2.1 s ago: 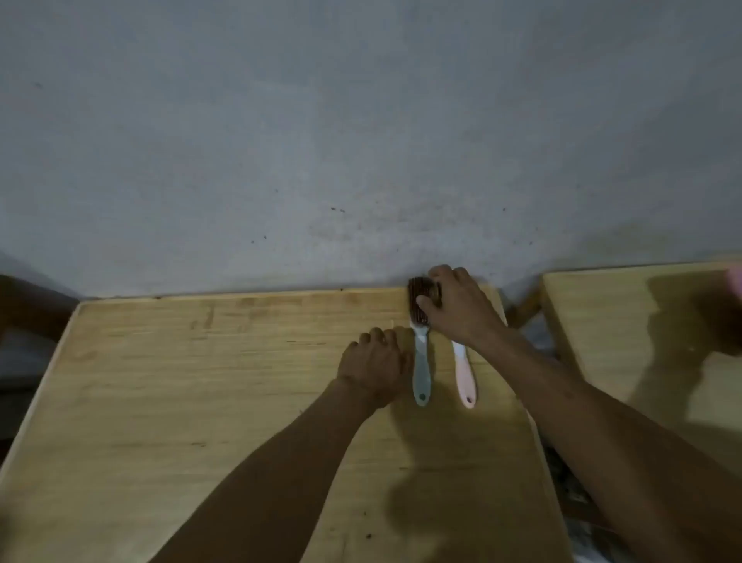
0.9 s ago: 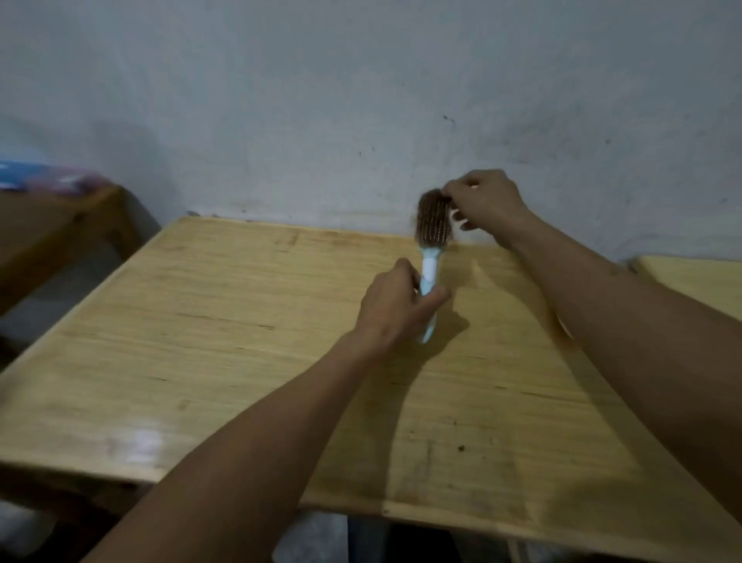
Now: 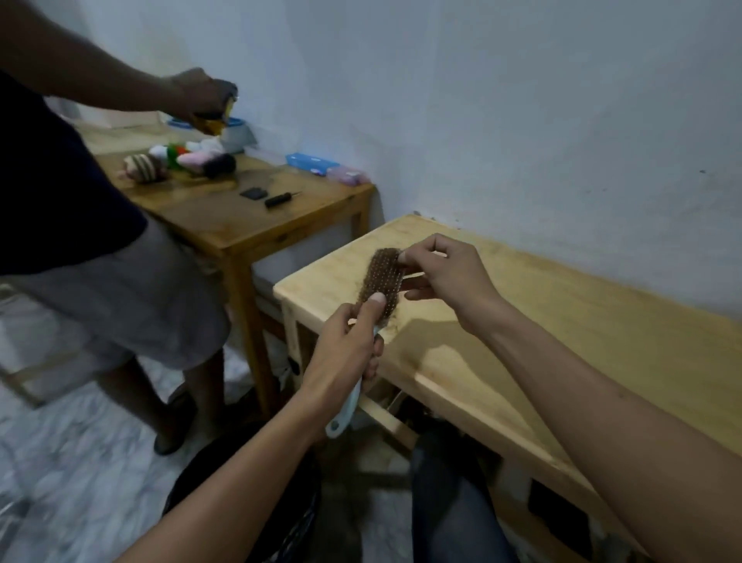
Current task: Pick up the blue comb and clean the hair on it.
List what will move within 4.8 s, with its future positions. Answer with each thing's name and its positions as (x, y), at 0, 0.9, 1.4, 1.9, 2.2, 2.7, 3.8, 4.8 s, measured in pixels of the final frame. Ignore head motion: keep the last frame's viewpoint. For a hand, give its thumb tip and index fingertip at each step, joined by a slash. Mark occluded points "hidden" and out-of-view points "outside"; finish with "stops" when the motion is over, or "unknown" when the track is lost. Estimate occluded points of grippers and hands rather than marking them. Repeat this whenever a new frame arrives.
light blue hairbrush: (369, 334) (157, 507) (175, 530) (188, 527) (178, 515) (179, 501) (114, 529) (168, 489)
clump of brown hair: (383, 279) (172, 456) (192, 473) (210, 470) (199, 457) (204, 451) (201, 456) (208, 442)
left hand: (378, 294)/(385, 314) (165, 472)/(164, 513) (174, 497)/(173, 546) (200, 497)/(187, 539) (177, 478)/(175, 526) (191, 475)/(175, 516) (123, 493)/(116, 541) (174, 459)/(167, 505)
right hand: (404, 258)/(405, 264) (196, 423)/(195, 427) (251, 413)/(251, 425) (240, 439)/(239, 439) (262, 423)/(262, 426) (228, 415)/(233, 413) (256, 436)/(261, 443) (235, 435)/(241, 433)

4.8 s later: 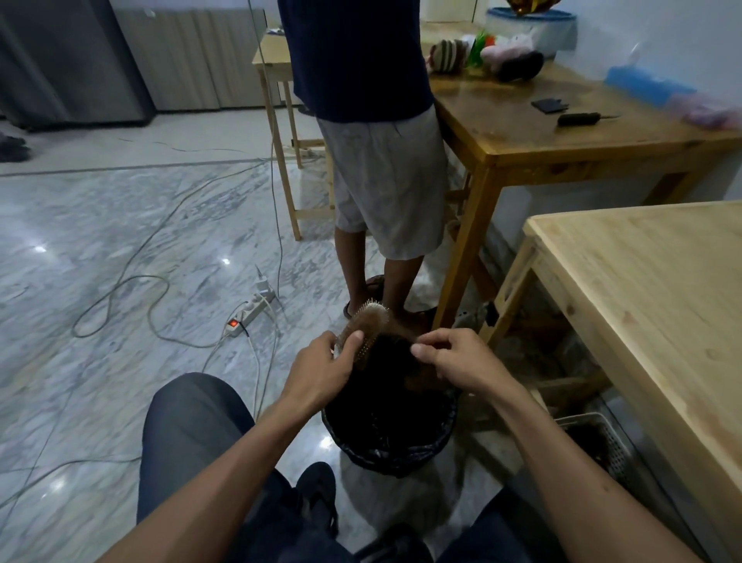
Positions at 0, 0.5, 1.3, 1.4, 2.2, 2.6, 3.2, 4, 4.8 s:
light blue hairbrush: (347, 348) (358, 366) (339, 358) (345, 355) (339, 355) (335, 353) (344, 348) (341, 332) (345, 347)
clump of brown hair: (388, 333) (402, 348) (385, 348) (391, 350) (387, 348) (389, 351) (379, 348) (377, 342) (394, 341)
left hand: (360, 328)/(340, 359) (373, 349)/(352, 376) (355, 339)/(328, 371) (363, 339)/(336, 370) (357, 341)/(321, 370) (357, 341)/(317, 369) (367, 335)/(327, 361) (358, 316)/(324, 351) (350, 319)/(330, 358)
right hand: (411, 341)/(415, 343) (423, 326)/(420, 336) (428, 311)/(422, 303) (404, 316)/(407, 312) (417, 310)/(411, 300) (437, 307)/(433, 313) (392, 337)/(392, 329) (421, 357)/(416, 323) (414, 295)/(415, 306)

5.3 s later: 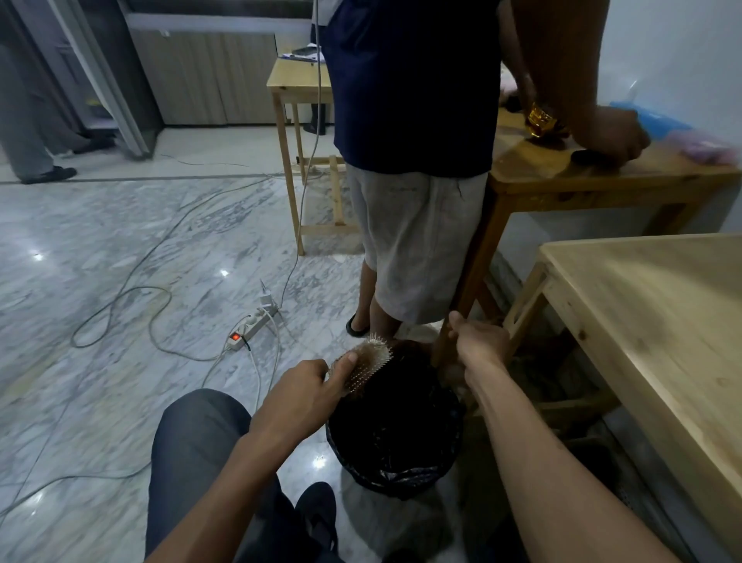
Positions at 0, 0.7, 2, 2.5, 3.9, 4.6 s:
light blue hairbrush: (344, 376) (362, 376) (354, 396) (362, 375) (327, 346) (319, 339)
clump of brown hair: (400, 366) (396, 396) (421, 403) (405, 401) (398, 376) (417, 385)
left hand: (353, 350)/(322, 393) (381, 356)/(347, 391) (376, 402)/(350, 403) (359, 383)/(354, 382) (340, 346)/(334, 343) (332, 338)/(329, 339)
right hand: (452, 314)/(451, 327) (417, 344)/(413, 347) (473, 336)/(473, 341) (434, 348)/(428, 324) (435, 365)/(433, 374) (436, 363)/(428, 378)

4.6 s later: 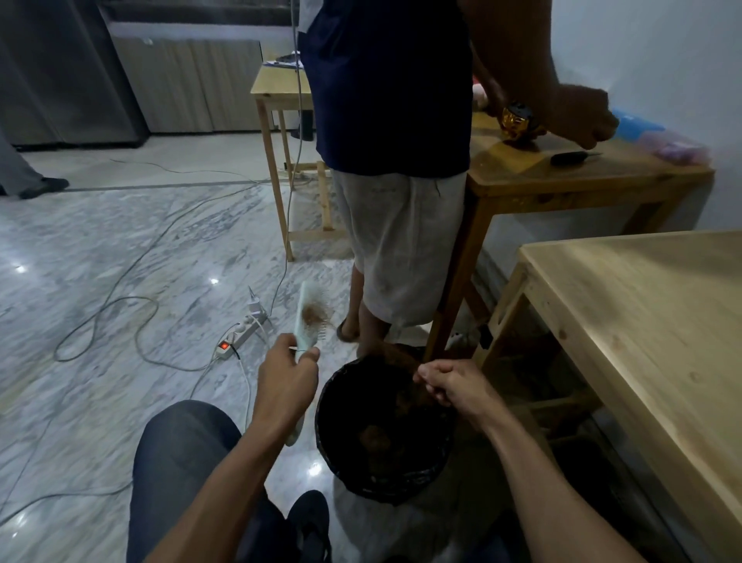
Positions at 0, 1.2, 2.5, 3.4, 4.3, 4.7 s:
light blue hairbrush: (303, 346) (358, 363) (357, 363) (333, 366) (359, 373) (356, 361)
clump of brown hair: (398, 389) (389, 420) (389, 420) hidden hidden hidden
left hand: (315, 344)/(313, 346) (362, 370)/(364, 365) (347, 381)/(358, 360) (326, 388)/(333, 386) (348, 395)/(357, 387) (351, 377)/(362, 378)
right hand: (422, 366)/(414, 381) (387, 341)/(385, 338) (394, 360)/(391, 370) (410, 349)/(404, 355) (410, 343)/(402, 353) (400, 313)/(405, 323)

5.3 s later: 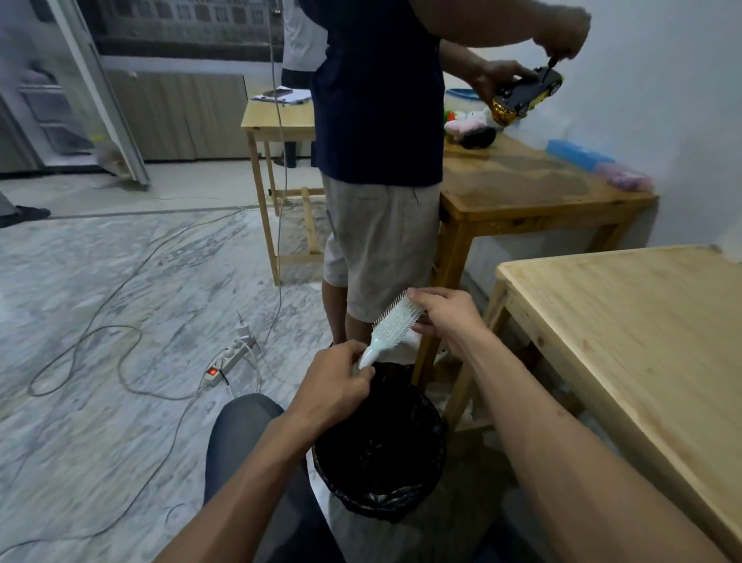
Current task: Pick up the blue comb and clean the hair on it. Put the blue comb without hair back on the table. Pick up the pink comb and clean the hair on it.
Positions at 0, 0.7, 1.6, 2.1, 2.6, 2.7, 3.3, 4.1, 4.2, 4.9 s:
light blue hairbrush: (377, 345) (546, 286) outside outside outside outside outside stops
pink hairbrush: hidden hidden hidden hidden outside outside outside outside outside (736, 331)
left hand: (370, 364)/(376, 349) (552, 305)/(550, 305) outside outside outside outside outside unknown
right hand: (410, 292)/(409, 296) (632, 254)/(624, 254) outside outside outside outside unknown

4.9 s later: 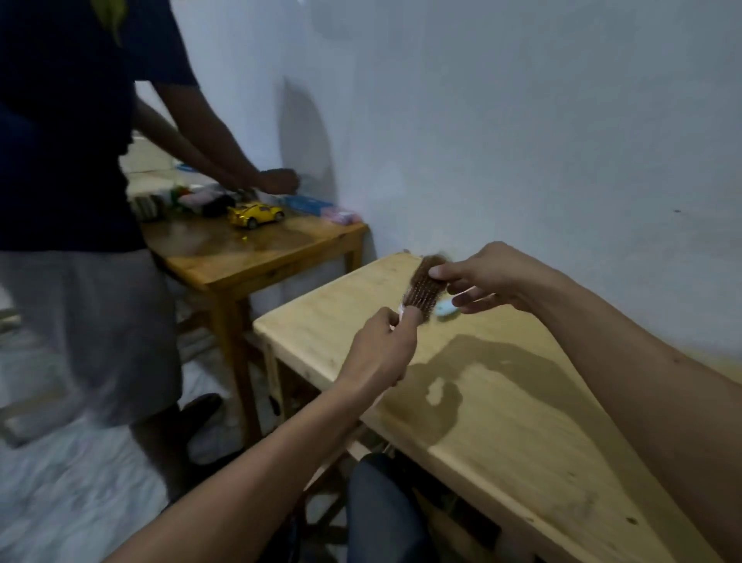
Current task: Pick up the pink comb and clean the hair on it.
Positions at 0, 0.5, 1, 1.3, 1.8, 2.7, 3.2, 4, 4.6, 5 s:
pink hairbrush: (410, 310) (189, 416) (143, 529) (154, 560) outside (148, 544) (165, 529) (166, 536) (154, 534) (159, 537)
clump of brown hair: (427, 281) (216, 377) (167, 483) (183, 506) (170, 514) (197, 496) (194, 491) (212, 486) (204, 489) (215, 499)
left hand: (415, 306)/(412, 330) (190, 401)/(177, 449) (144, 525)/outside (157, 554)/outside (147, 559)/outside (153, 531)/outside (169, 519)/(145, 554) (157, 538)/(146, 547) (140, 545)/outside (145, 548)/outside
right hand: (432, 275)/(447, 285) (221, 373)/(240, 372) (175, 477)/(187, 463) (209, 480)/(213, 479) (177, 483)/(194, 479) (212, 469)/(214, 472) (188, 484)/(202, 485) (206, 457)/(211, 455) (210, 458)/(198, 449) (215, 438)/(231, 440)

